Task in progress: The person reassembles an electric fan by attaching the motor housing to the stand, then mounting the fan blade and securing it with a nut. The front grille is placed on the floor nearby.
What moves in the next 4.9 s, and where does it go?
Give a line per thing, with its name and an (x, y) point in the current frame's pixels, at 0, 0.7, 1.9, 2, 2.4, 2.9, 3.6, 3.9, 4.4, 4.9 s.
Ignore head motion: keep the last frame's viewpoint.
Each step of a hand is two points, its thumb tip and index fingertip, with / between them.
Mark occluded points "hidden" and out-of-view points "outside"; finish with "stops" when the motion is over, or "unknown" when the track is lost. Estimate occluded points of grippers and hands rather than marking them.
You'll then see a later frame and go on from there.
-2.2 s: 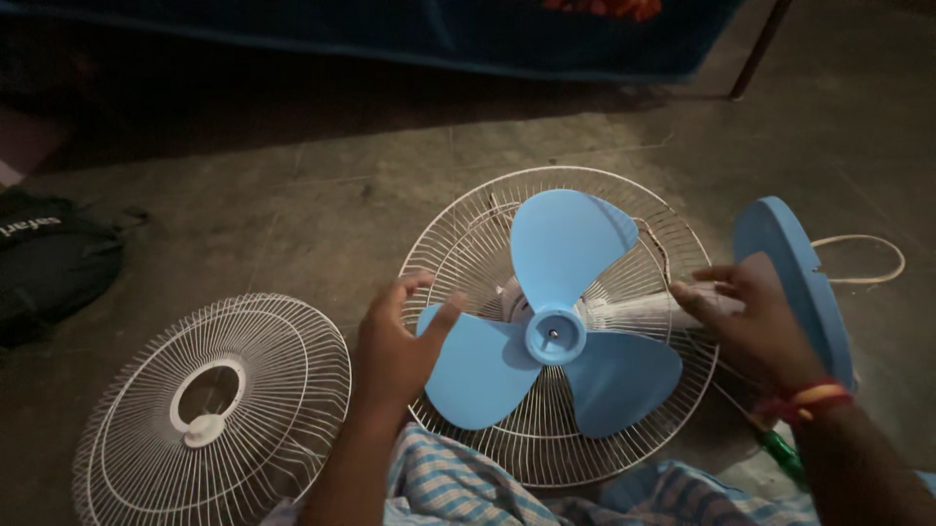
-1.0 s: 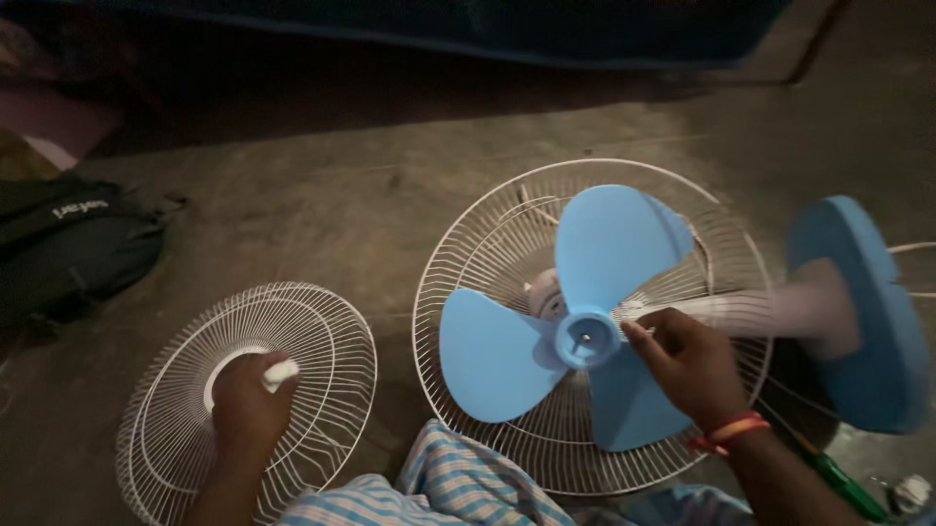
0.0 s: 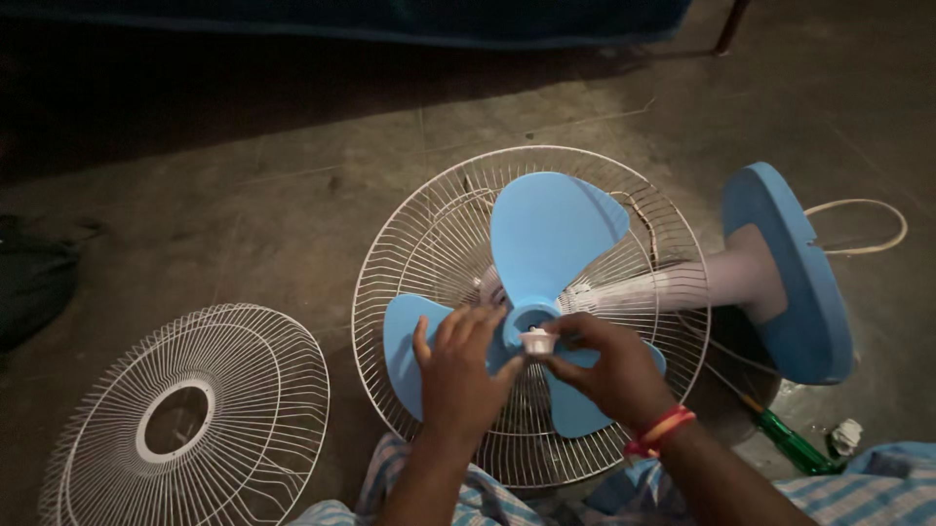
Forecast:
white plastic blade nut: (538, 342) (532, 343) (532, 331) (530, 332) (534, 329) (531, 327) stops
left hand: (529, 363)/(503, 307) (519, 369)/(513, 335) (535, 352)/(499, 306) (532, 350)/(500, 307) (531, 339)/(502, 311) (533, 344)/(503, 309) (530, 339)/(499, 310) stops
right hand: (546, 365)/(552, 331) (547, 375)/(552, 346) (544, 346)/(552, 318) (539, 348)/(546, 319) (544, 340)/(558, 355) (541, 340)/(546, 325) (545, 337)/(558, 342) (538, 342)/(532, 313) (544, 335)/(555, 312) (541, 342)/(554, 350)

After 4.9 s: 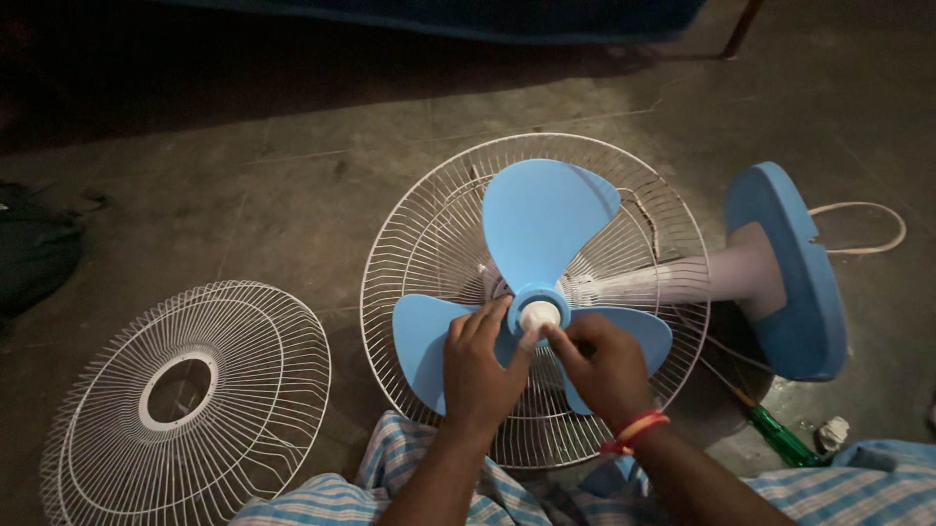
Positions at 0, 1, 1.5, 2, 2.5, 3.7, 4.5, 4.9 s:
left hand: (534, 333)/(506, 298) (528, 331)/(508, 300) (531, 334)/(510, 300) (536, 335)/(510, 300) (530, 344)/(504, 302) (431, 325)/(389, 353) (370, 310)/(364, 294) (457, 319)/(424, 302)
right hand: (547, 336)/(560, 344) (542, 336)/(545, 320) (544, 341)/(535, 318) (552, 335)/(569, 306) (541, 346)/(532, 321) (546, 349)/(548, 322) (536, 344)/(552, 325) (542, 339)/(564, 336)

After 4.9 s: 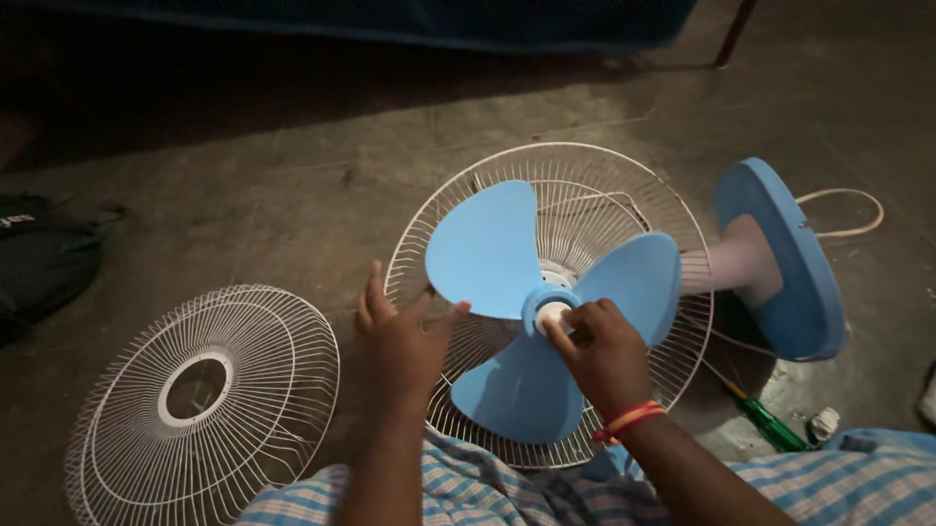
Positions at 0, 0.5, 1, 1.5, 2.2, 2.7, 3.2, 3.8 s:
left hand: (465, 307)/(433, 292) (458, 293)/(436, 300) stops
right hand: (545, 325)/(566, 322) (546, 342)/(544, 342) (546, 339)/(542, 333) (549, 329)/(562, 316) (545, 331)/(545, 312) (546, 326)/(556, 308) stops

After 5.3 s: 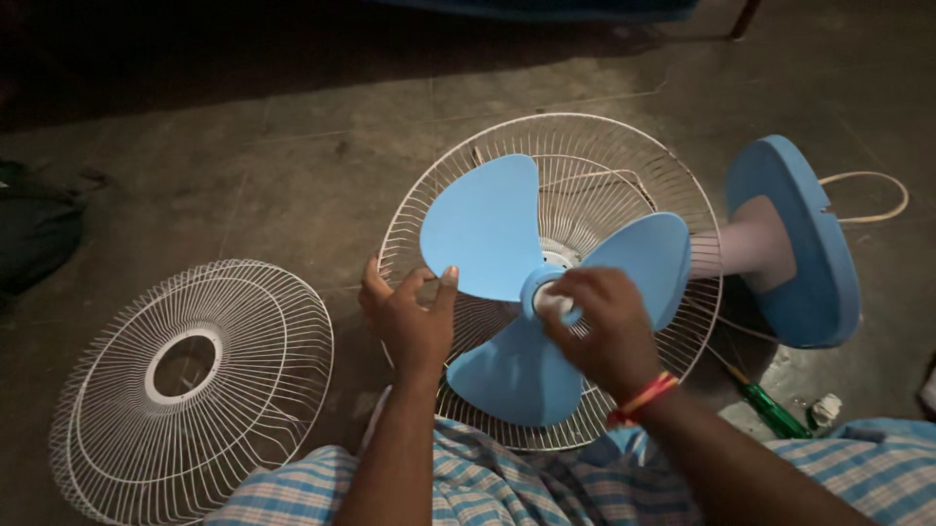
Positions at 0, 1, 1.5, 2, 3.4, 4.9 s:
right hand: (549, 317)/(555, 299) (524, 358)/(529, 347) (545, 332)/(537, 314) (545, 323)/(543, 311) (548, 326)/(563, 291) (547, 324)/(558, 298)

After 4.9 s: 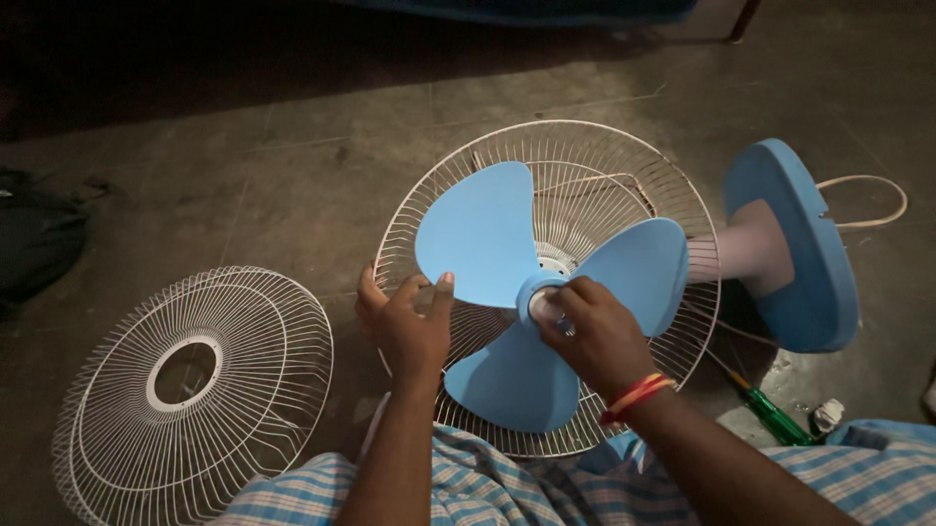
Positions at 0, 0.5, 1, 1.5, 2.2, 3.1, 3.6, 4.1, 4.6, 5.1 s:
right hand: (540, 328)/(550, 302) (539, 318)/(554, 302) (535, 323)/(542, 296) (534, 314)/(554, 306) (531, 311)/(550, 302) (532, 316)/(543, 296) (538, 321)/(540, 308) (533, 316)/(556, 306) (539, 313)/(553, 306) (540, 309)/(560, 294)

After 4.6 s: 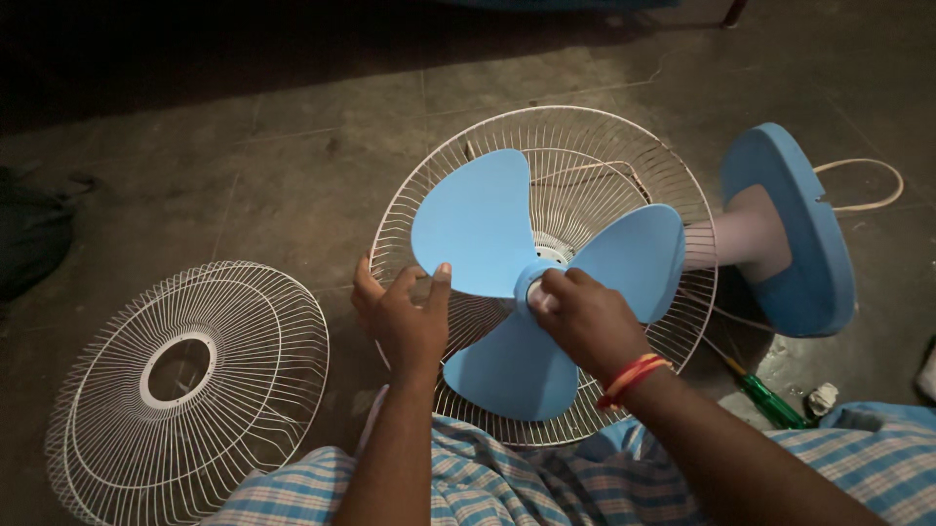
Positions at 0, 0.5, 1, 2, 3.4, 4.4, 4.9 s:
left hand: (449, 273)/(426, 279) (447, 272)/(427, 280) (447, 271)/(423, 276) (447, 267)/(426, 275) (447, 268)/(425, 276) (446, 270)/(425, 276) (433, 255)/(411, 264)
right hand: (537, 303)/(550, 296) (537, 299)/(558, 283) (532, 304)/(548, 297) (526, 290)/(549, 289) (531, 296)/(543, 290) (534, 284)/(555, 279) (536, 307)/(544, 293)

